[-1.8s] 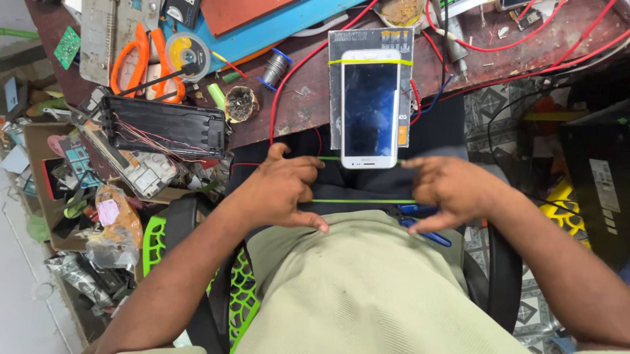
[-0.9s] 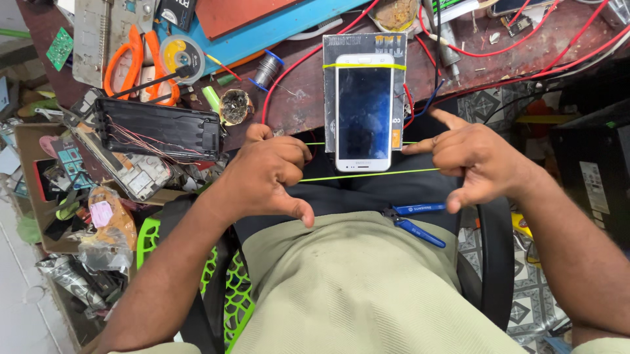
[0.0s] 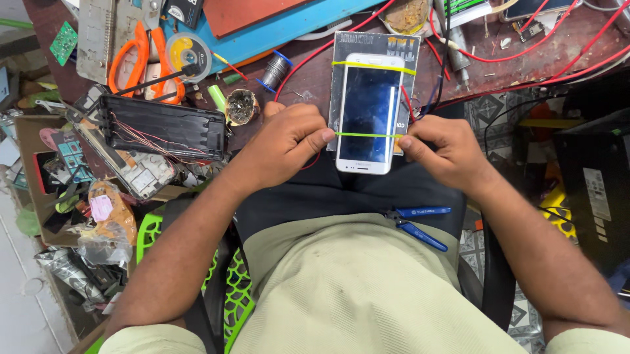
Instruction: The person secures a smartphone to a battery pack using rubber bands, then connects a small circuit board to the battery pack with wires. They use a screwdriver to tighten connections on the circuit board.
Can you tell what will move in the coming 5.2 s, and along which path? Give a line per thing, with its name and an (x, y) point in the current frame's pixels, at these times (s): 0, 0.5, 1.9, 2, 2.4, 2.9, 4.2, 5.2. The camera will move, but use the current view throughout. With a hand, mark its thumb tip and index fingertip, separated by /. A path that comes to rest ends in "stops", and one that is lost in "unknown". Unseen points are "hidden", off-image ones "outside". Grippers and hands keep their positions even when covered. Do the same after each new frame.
white smartphone strapped to boxed battery pack with wires: (371, 102) (374, 89) (365, 92) (362, 92) (374, 108) (362, 96) (357, 87) (363, 88)
green rubber band: (366, 135) (364, 121) (349, 124) (345, 123) (339, 128) (337, 115) hidden hidden
small blue circuit board: hidden hidden hidden hidden (408, 139) (400, 110) (388, 83) (404, 98)
left hand: (329, 136)/(315, 145) (327, 111)/(319, 113) (374, 155)/(338, 83) (364, 152)/(335, 86) (342, 154)/(326, 93) (332, 129)/(318, 87) (344, 75)/(334, 64) (359, 82)/(337, 82)
right hand: (403, 141)/(406, 145) (400, 130)/(408, 132) (387, 144)/(384, 143) (395, 142)/(400, 140) (407, 150)/(417, 126) (410, 133)/(419, 106) (394, 115)/(409, 93) (422, 126)/(399, 71)

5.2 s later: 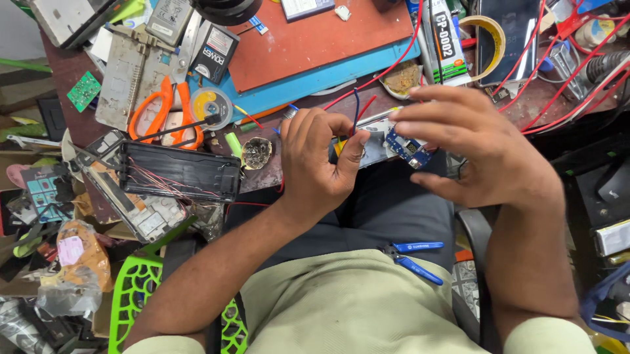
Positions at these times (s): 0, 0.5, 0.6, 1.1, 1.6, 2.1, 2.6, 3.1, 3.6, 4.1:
small blue circuit board: (408, 148) (399, 146) (393, 146) (378, 144) (377, 139) (365, 107) (346, 93) (367, 71) (389, 112) (382, 117)
right hand: (421, 171)/(404, 127) (377, 186)/(402, 115) (369, 182)/(394, 120) (401, 118)/(397, 92) (395, 141)/(378, 109) (388, 87)/(379, 76) (367, 102)/(350, 77) (387, 79)/(374, 63) (407, 116)/(388, 91) (397, 128)/(381, 103)

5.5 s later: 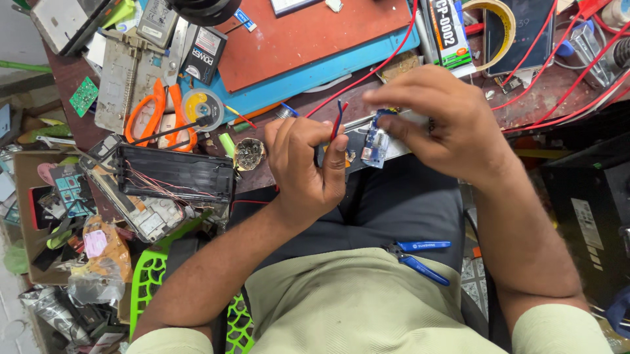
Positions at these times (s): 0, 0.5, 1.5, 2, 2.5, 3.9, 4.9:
small blue circuit board: (376, 141) (373, 136) (394, 125) (372, 149) (368, 148) (370, 143) (368, 142)
left hand: (347, 136)/(329, 134) (350, 138)/(332, 134) (354, 135)/(337, 133) (355, 135)/(338, 133) (346, 142)/(332, 139) (340, 128)/(334, 134) (335, 134)/(352, 108)
right hand: (381, 123)/(372, 101) (372, 159)/(370, 99) (397, 137)/(404, 93) (395, 156)/(387, 145) (390, 154)/(385, 146) (391, 154)/(398, 145) (384, 154)/(392, 142)

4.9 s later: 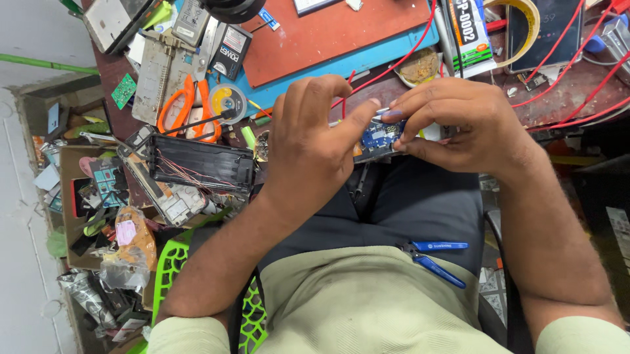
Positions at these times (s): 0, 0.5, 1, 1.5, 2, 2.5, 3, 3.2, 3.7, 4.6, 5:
white smartphone strapped to boxed battery pack with wires: (382, 135) (379, 135) (381, 135) (386, 133) (391, 140) (393, 141) (394, 139) stops
green rubber band: (352, 153) (348, 155) hidden hidden hidden hidden hidden hidden hidden hidden (353, 169)
small blue circuit board: (382, 134) (383, 135) (385, 132) (388, 137) (393, 143) (392, 146) (394, 144) (393, 144) (396, 146) (403, 148) (402, 148)
left hand: (351, 127)/(368, 102) (356, 121)/(367, 101) (368, 133)/(364, 101) (389, 154)/(372, 124) (388, 159)/(375, 136) (391, 162)/(373, 135) (383, 168)/(375, 134) (383, 161)/(376, 133) (387, 166)/(377, 133) (392, 166)/(374, 135) (389, 165)/(372, 136)
right hand: (400, 149)/(408, 137) (400, 149)/(408, 139) (404, 147)/(416, 132) (407, 145)/(418, 133) (437, 139)/(437, 112) (419, 125)/(421, 101) (420, 120)/(425, 100) (419, 123)/(416, 104) (421, 162)/(410, 125) (431, 165)/(413, 130) (431, 166)/(410, 130)

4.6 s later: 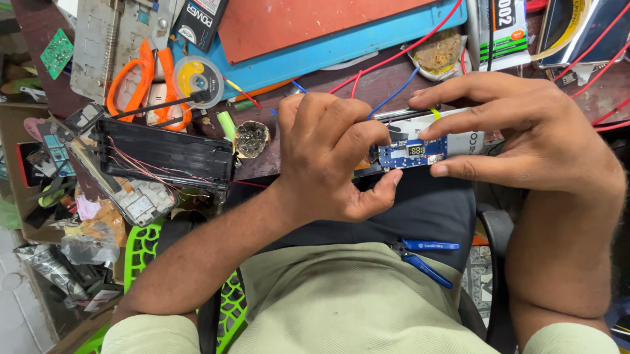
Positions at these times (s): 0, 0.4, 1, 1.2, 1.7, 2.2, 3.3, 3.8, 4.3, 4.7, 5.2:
white smartphone strapped to boxed battery pack with wires: (406, 141) (407, 141) (406, 140) (405, 140) (406, 138) (407, 138) (413, 139) (413, 138) (410, 136) (412, 135) (419, 134)
small blue circuit board: (412, 152) (411, 153) (411, 153) (409, 153) (404, 153) (404, 152) (414, 150) (413, 150) (412, 151) (412, 149) (425, 142)
left hand: (396, 171)/(381, 136) (394, 170)/(378, 137) (394, 170)/(375, 140) (401, 177)/(377, 138) (407, 171)/(382, 138) (406, 170)/(381, 139) (403, 168)/(380, 139) (407, 170)/(390, 135) (408, 170)/(389, 136) (408, 168)/(391, 138) (415, 163)/(399, 134)
right hand: (442, 174)/(426, 133) (441, 175)/(423, 134) (447, 170)/(430, 129) (444, 167)/(426, 129) (443, 167)/(427, 106) (448, 165)/(439, 104) (441, 175)/(426, 124) (440, 165)/(433, 123) (452, 158)/(455, 114) (441, 157)/(447, 121) (438, 153)/(437, 114)

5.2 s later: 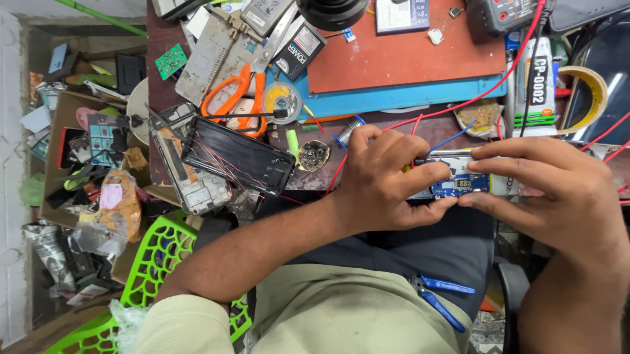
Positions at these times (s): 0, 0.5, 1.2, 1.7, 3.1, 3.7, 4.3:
white smartphone strapped to boxed battery pack with wires: (457, 177) (455, 175) (459, 176) (465, 173) (425, 173) stops
small blue circuit board: (461, 185) (459, 185) (461, 185) (471, 184) (427, 182) (435, 183) (430, 181)
left hand: (450, 201)/(441, 173) (449, 203)/(438, 174) (451, 201)/(441, 176) (460, 200)/(454, 170) (417, 193)/(413, 170) (423, 196)/(419, 171) (413, 195)/(409, 169)
right hand: (469, 197)/(474, 163) (467, 199)/(474, 168) (474, 200)/(477, 166) (478, 193)/(484, 161) (445, 199)/(455, 172) (449, 199)/(459, 170) (443, 199)/(455, 172)

